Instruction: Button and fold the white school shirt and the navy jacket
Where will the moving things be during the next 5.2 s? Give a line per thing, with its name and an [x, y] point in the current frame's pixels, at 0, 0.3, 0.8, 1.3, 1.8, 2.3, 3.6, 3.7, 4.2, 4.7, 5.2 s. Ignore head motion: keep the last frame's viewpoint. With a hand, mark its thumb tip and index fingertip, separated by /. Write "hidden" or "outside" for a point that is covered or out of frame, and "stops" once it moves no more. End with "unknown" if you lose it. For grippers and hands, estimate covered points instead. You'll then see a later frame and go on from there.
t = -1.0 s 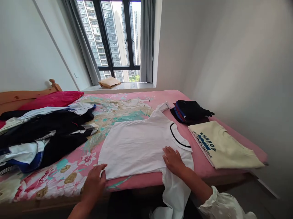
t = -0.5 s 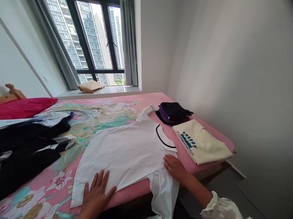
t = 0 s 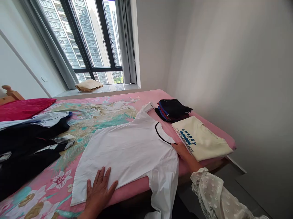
left hand: [113, 182]/[109, 169] [124, 173]/[124, 166] [122, 174]/[125, 165] [121, 191]/[122, 177] [148, 172]/[150, 161] [99, 175]/[99, 166] [116, 134]/[116, 131] [111, 133]/[109, 130] [102, 131]/[102, 131] [124, 131]/[126, 129] [120, 134]/[118, 129]

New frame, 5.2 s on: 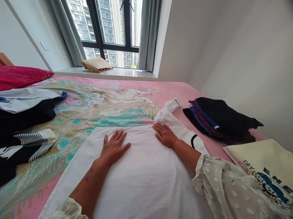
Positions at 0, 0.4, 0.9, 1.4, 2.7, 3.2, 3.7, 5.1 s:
white school shirt with dark-trimmed collar: [136, 173] [136, 173] [136, 173] [136, 173] [136, 173] [136, 173] [148, 175] [154, 201]
left hand: [130, 143]/[128, 133] [125, 142]/[122, 131] [118, 139]/[112, 129] [118, 139]/[112, 129] unknown
right hand: [157, 134]/[154, 126] [137, 146]/[137, 135] [168, 129]/[181, 125] [162, 131]/[176, 126] outside outside outside outside

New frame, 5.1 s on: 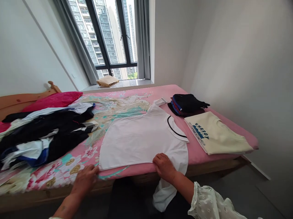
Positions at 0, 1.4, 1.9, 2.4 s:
left hand: [94, 174]/[98, 174] [99, 176]/[99, 164] [100, 167]/[104, 158] [130, 194]/[136, 190]
right hand: [158, 164]/[155, 164] [195, 159]/[187, 152] [189, 149]/[180, 147] [188, 153]/[180, 147]

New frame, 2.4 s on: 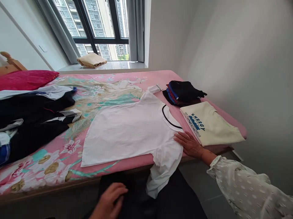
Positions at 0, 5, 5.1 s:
white school shirt with dark-trimmed collar: [134, 130] [132, 122] [132, 120]
right hand: [182, 145]/[174, 139] [178, 130]/[177, 132] [178, 130]/[178, 132]

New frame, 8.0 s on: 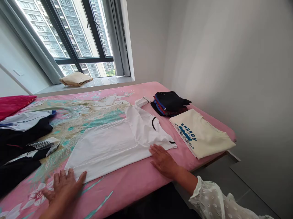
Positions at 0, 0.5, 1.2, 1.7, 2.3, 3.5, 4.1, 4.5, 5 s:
white school shirt with dark-trimmed collar: [121, 142] [121, 142] [123, 134] [123, 146] [123, 153] [124, 148] [123, 152] stops
left hand: [83, 170]/[74, 166] [123, 131]/[122, 132] [129, 112]/[129, 112] [140, 178]/[144, 170] outside/[134, 218] outside outside outside outside
right hand: [152, 160]/[149, 149] [141, 161]/[136, 149] [141, 160]/[134, 147] [147, 169]/[145, 166] outside/[151, 214] [140, 172]/[138, 159] stops

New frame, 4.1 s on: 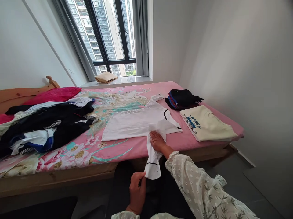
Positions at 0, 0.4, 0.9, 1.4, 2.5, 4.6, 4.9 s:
left hand: [144, 176]/[145, 175] [142, 170]/[140, 161] [142, 168]/[140, 159] [144, 172]/[141, 165] unknown
right hand: [151, 139]/[150, 133] [151, 139]/[150, 132] [151, 136]/[150, 131] [157, 169]/[153, 173] [153, 140]/[149, 135] [151, 124]/[147, 121] [150, 124]/[146, 120]

